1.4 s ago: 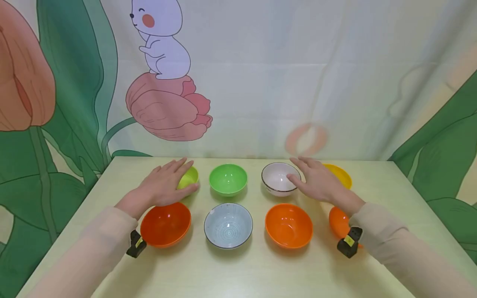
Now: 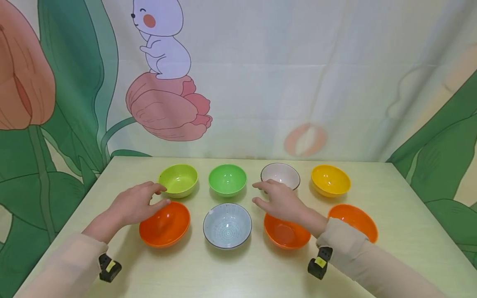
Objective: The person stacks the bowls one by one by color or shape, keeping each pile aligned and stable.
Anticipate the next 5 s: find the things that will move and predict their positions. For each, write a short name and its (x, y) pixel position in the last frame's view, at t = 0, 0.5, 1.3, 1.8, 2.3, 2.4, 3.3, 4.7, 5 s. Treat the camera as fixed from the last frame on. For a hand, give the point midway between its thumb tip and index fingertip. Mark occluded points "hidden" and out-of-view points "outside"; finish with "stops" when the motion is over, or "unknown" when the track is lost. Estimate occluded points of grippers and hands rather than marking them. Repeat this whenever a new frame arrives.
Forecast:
glossy orange plastic bowl: (165, 225) (165, 225) (165, 225) (165, 225) (165, 225) (165, 224) (165, 222) (197, 204) (208, 205)
left hand: (171, 192) (169, 196) (168, 200) (166, 201) (164, 201) (164, 201) (162, 197) (190, 180) (200, 181)
right hand: (247, 188) (240, 192) (239, 197) (241, 201) (239, 203) stops

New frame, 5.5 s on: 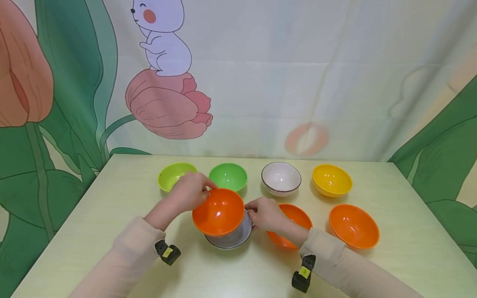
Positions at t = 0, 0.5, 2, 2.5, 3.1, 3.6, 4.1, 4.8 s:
glossy orange plastic bowl: (218, 212) (224, 217) (227, 223) stops
left hand: (209, 186) (213, 191) (217, 195) (217, 196) (219, 196) (214, 194) (208, 198) (210, 203)

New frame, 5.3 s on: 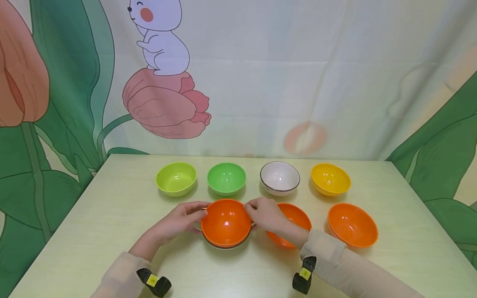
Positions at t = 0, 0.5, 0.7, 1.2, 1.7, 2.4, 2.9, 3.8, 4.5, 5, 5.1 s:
right hand: (238, 202) (237, 202) (237, 202) (237, 200) (239, 199) (256, 198) (270, 195) (283, 199) (285, 202) stops

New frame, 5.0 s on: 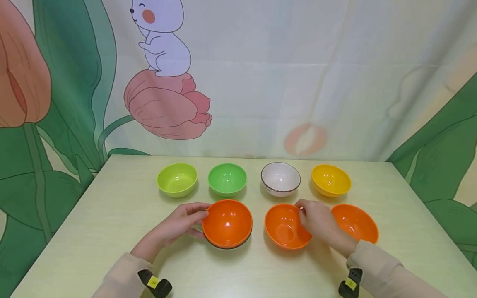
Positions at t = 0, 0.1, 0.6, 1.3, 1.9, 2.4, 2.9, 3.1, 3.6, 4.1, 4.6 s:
flat-bottomed orange plastic bowl: (288, 226) (288, 226) (288, 223) (280, 215) (272, 208) (263, 204) (258, 200) (254, 200) (242, 204) (234, 211) (231, 215)
right hand: (286, 203) (286, 203) (285, 201) (278, 191) (273, 185) (264, 181) (261, 178) (258, 178) (248, 181) (240, 187) (237, 190)

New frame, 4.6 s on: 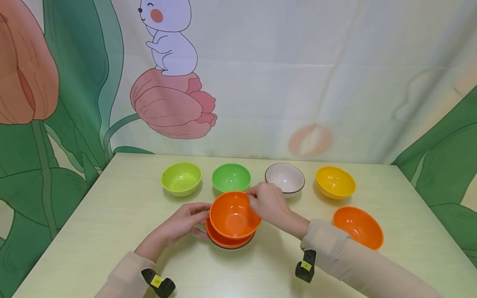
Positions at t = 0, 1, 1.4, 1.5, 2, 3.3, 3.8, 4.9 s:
right hand: (241, 191) (240, 194) (239, 194) (239, 194) (239, 195) (241, 192) (253, 197) (296, 201)

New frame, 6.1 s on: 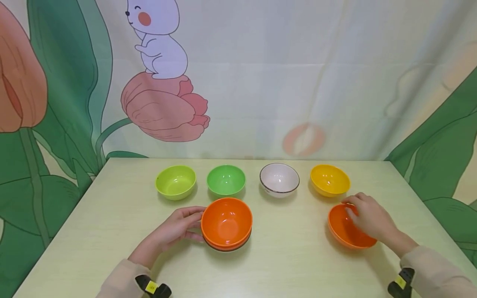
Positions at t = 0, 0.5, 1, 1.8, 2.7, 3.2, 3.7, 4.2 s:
orange plastic bowl: (350, 228) (350, 228) (351, 226) (346, 223) (323, 216) (310, 213) (296, 210) (282, 199)
right hand: (327, 201) (333, 203) (335, 203) (333, 201) (313, 194) (302, 191) (289, 187) (277, 176)

